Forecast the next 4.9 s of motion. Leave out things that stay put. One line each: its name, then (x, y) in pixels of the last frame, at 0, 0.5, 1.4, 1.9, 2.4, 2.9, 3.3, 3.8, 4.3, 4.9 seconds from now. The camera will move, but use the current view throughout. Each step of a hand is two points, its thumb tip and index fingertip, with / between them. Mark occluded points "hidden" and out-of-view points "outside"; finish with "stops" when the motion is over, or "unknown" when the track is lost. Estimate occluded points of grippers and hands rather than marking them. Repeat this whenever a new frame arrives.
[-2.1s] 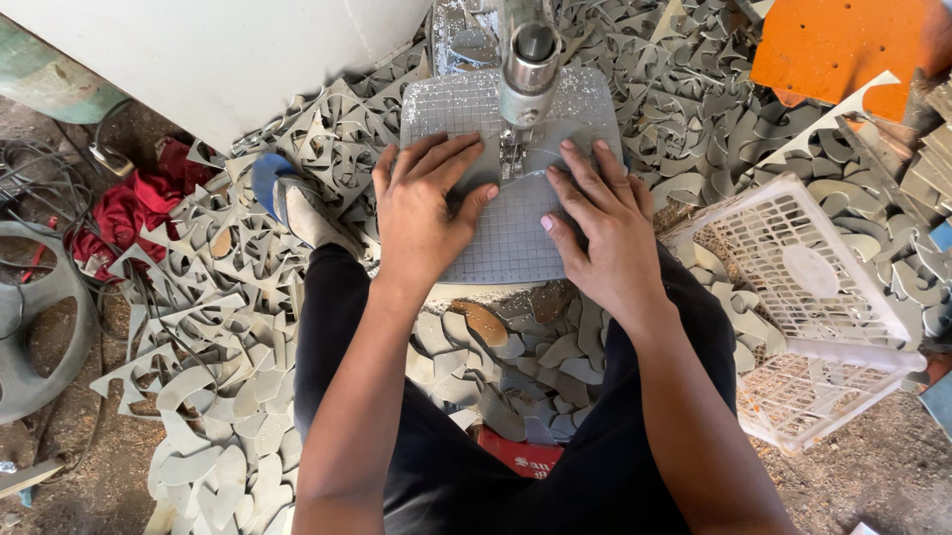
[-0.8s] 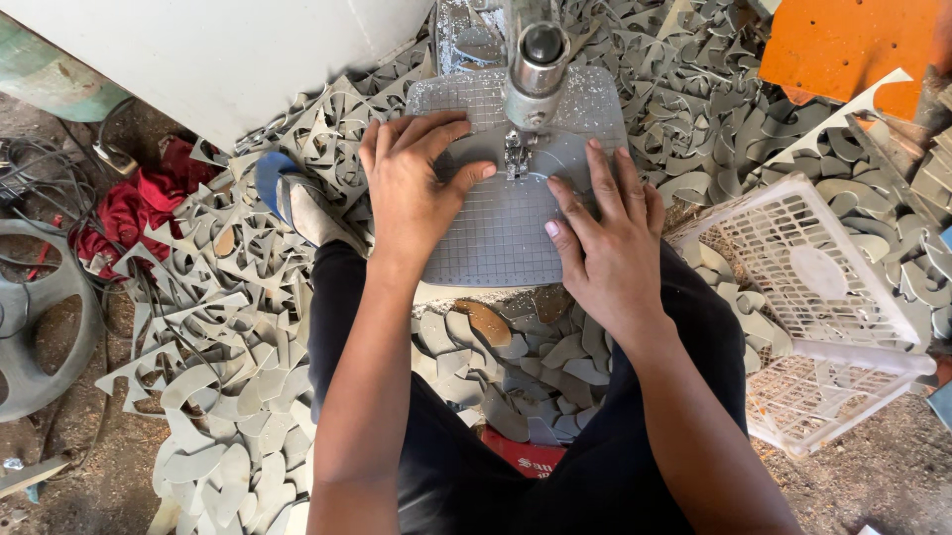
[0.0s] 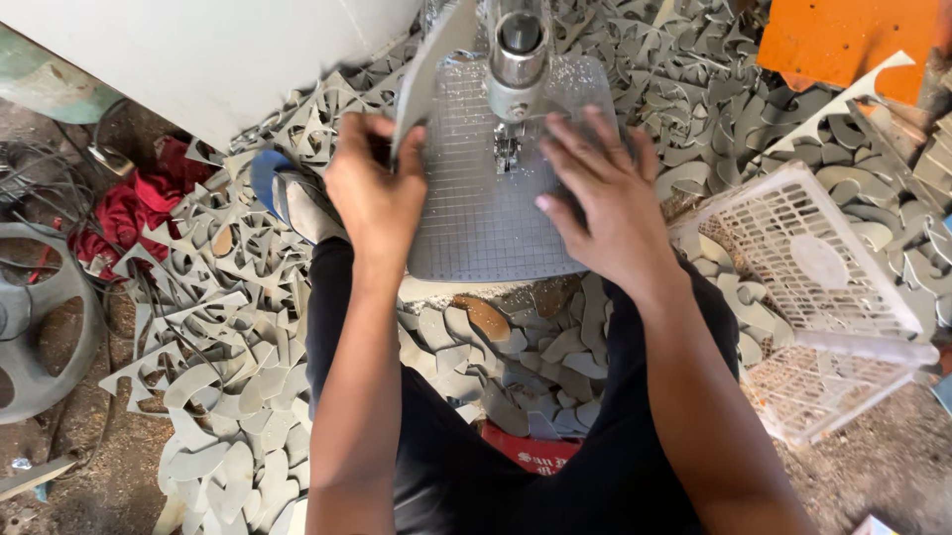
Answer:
curved gray rubber piece: (421, 77) (354, 119) (775, 219) hidden hidden hidden hidden hidden hidden hidden
curved gray rubber piece: hidden hidden hidden hidden hidden (523, 338) (588, 334) (559, 225) (533, 223) (527, 192)
left hand: (415, 129)/(389, 137) (338, 149)/(323, 164) (495, 308)/(504, 254) (551, 405)/(560, 401) (495, 293)/(510, 261) (527, 334)/(527, 324) (567, 319)/(575, 302) (501, 246)/(497, 220) (480, 250)/(475, 224) (485, 227)/(475, 213)
right hand: (548, 199)/(560, 143) (593, 150)/(605, 72) (839, 262)/(830, 230) (710, 210)/(718, 184) (597, 177)/(611, 136) (596, 181)/(608, 139) (630, 216)/(624, 182) (607, 224)/(613, 200) (575, 254)/(579, 228) (559, 211)/(567, 188)

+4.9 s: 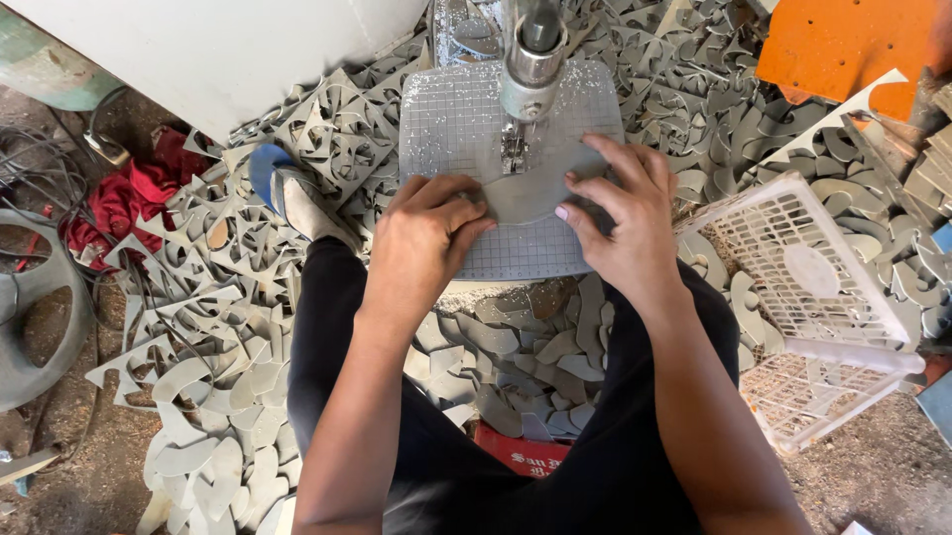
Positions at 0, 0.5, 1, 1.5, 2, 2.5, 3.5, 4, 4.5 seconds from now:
curved gray rubber piece: (531, 193) (527, 185) (527, 184) (525, 182) (521, 180) (524, 181) (522, 182) stops
left hand: (490, 226)/(480, 212) (488, 217)/(478, 203) (489, 216)/(477, 203) (485, 209)/(476, 194) (477, 197)/(467, 172) (471, 180)/(461, 152) (542, 210)/(465, 151) (540, 207)/(466, 144) (529, 205)/(470, 129)
right hand: (562, 212)/(570, 191) (559, 202)/(566, 177) (555, 202)/(566, 178) (554, 200)/(567, 178) (546, 203)/(569, 186) (552, 205)/(566, 194) (556, 219)/(572, 164) (558, 221)/(573, 172) (544, 226)/(574, 191)

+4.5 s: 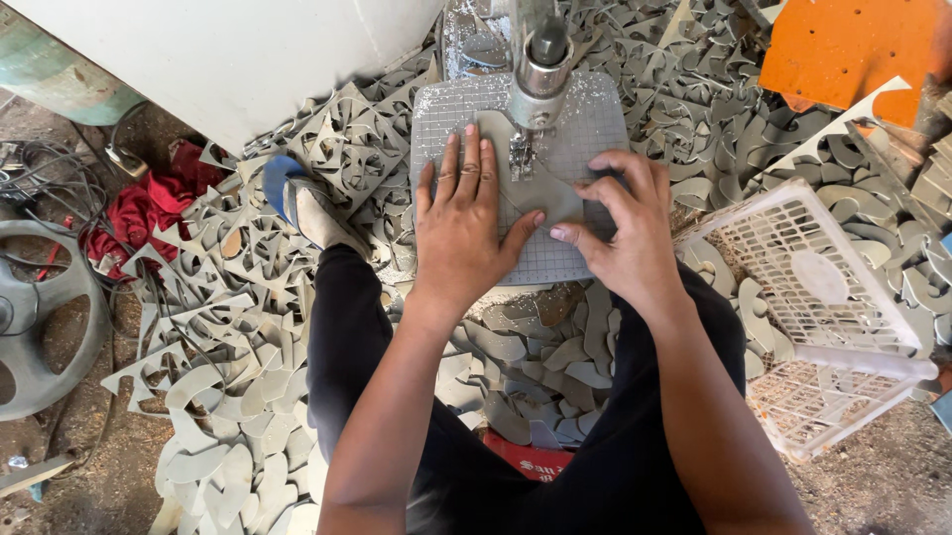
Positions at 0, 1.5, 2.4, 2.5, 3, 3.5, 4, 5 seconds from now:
curved gray rubber piece: (528, 186) (521, 183) (523, 177) (524, 177) (526, 173) (520, 170) (525, 163) (528, 155)
left hand: (539, 214)/(481, 141) (521, 217)/(497, 152) (501, 196)/(508, 141) (501, 191)/(508, 138) (505, 199)/(495, 162) (518, 236)/(494, 159) (511, 218)/(495, 153) (513, 206)/(493, 151)
right hand: (553, 234)/(583, 200) (540, 242)/(569, 216) (513, 238)/(553, 154) (511, 234)/(552, 150) (507, 229)/(552, 151) (511, 249)/(557, 153) (519, 242)/(556, 152) (515, 232)/(556, 149)

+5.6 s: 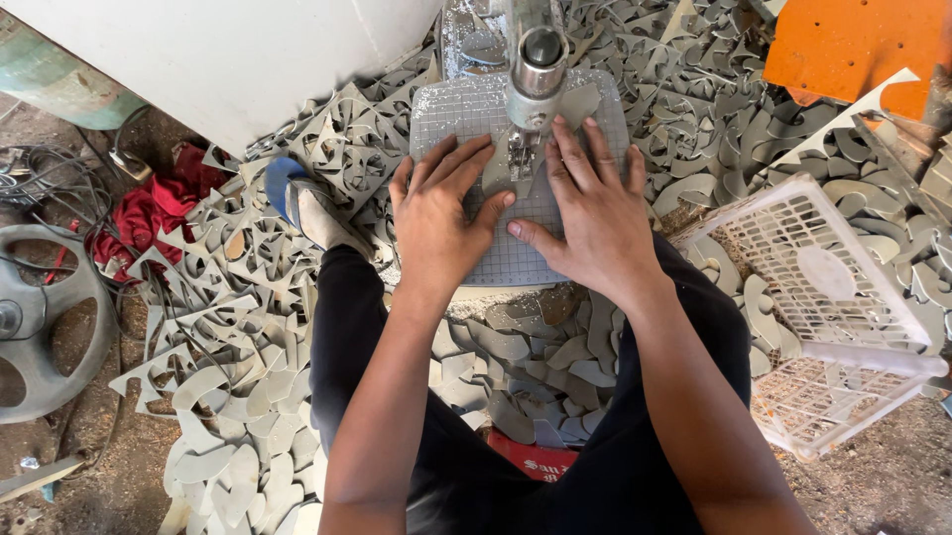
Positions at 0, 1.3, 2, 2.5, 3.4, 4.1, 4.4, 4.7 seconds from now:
curved gray rubber piece: (528, 152) (533, 141) (538, 125) (540, 115) (472, 202) hidden hidden hidden
left hand: (513, 201)/(490, 148) (510, 186)/(491, 143) (508, 174)/(507, 136) (508, 161)/(507, 123) (500, 262)/(486, 273) (571, 416)/(565, 404) (561, 358)/(560, 341) (544, 346)/(555, 301)
right hand: (513, 229)/(555, 146) (514, 220)/(560, 141) (514, 217)/(564, 140) (517, 212)/(569, 134) (531, 313)/(517, 252) (769, 296)/(809, 255) (588, 192)/(610, 144) (590, 193)/(611, 148)

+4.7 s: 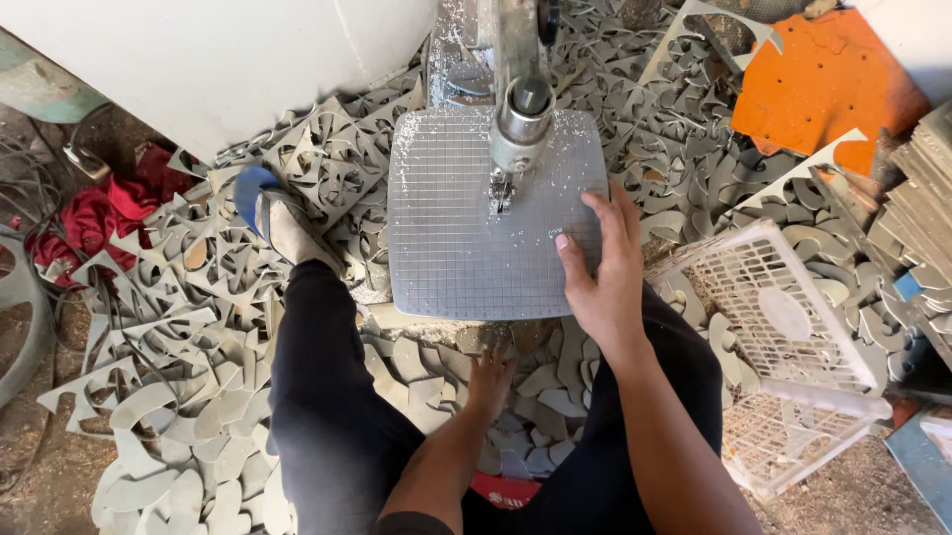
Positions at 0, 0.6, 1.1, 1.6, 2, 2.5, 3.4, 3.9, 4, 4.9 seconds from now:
curved gray rubber piece with brown stain: hidden (514, 405) (536, 274) (516, 269) (512, 260) (511, 241) (511, 245) (510, 235) stops
left hand: (512, 381)/(525, 334) (514, 393)/(515, 380) (463, 283)/(463, 268) (458, 287)/(466, 258) (469, 287)/(457, 261) (472, 270)/(460, 253) (474, 277)/(460, 247) (474, 265)/(462, 241) (474, 263)/(462, 238) (473, 258)/(461, 231)
right hand: (564, 235)/(587, 193) (563, 238)/(587, 194) (642, 258)/(607, 241) (581, 285)/(571, 269) (551, 279)/(555, 252) (556, 251)/(550, 230) (553, 259)/(552, 226) (551, 245)/(548, 214) stops

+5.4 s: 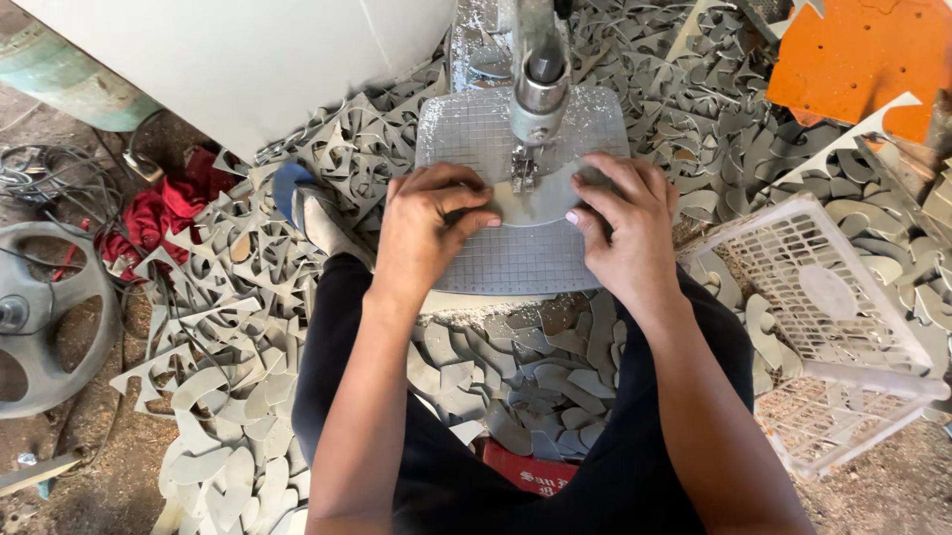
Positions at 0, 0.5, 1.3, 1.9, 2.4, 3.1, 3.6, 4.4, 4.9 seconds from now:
curved gray rubber piece with brown stain: (534, 201) (530, 200) (527, 197) (525, 197) (526, 193) (521, 189) stops
left hand: (496, 222)/(488, 197) (491, 214)/(485, 183) (542, 224)/(468, 161) (553, 235)/(475, 147) (547, 240)/(493, 129) (527, 239)/(512, 117) (520, 233)/(517, 127) (516, 231)/(501, 163) (529, 250)/(496, 162)
right hand: (574, 217)/(575, 189) (565, 220)/(575, 195) (556, 227)/(571, 218) (561, 240)/(575, 190) (545, 246)/(578, 209) (540, 253)/(569, 217) (527, 256)/(567, 224) (504, 242)/(562, 164) (522, 261)/(562, 159)

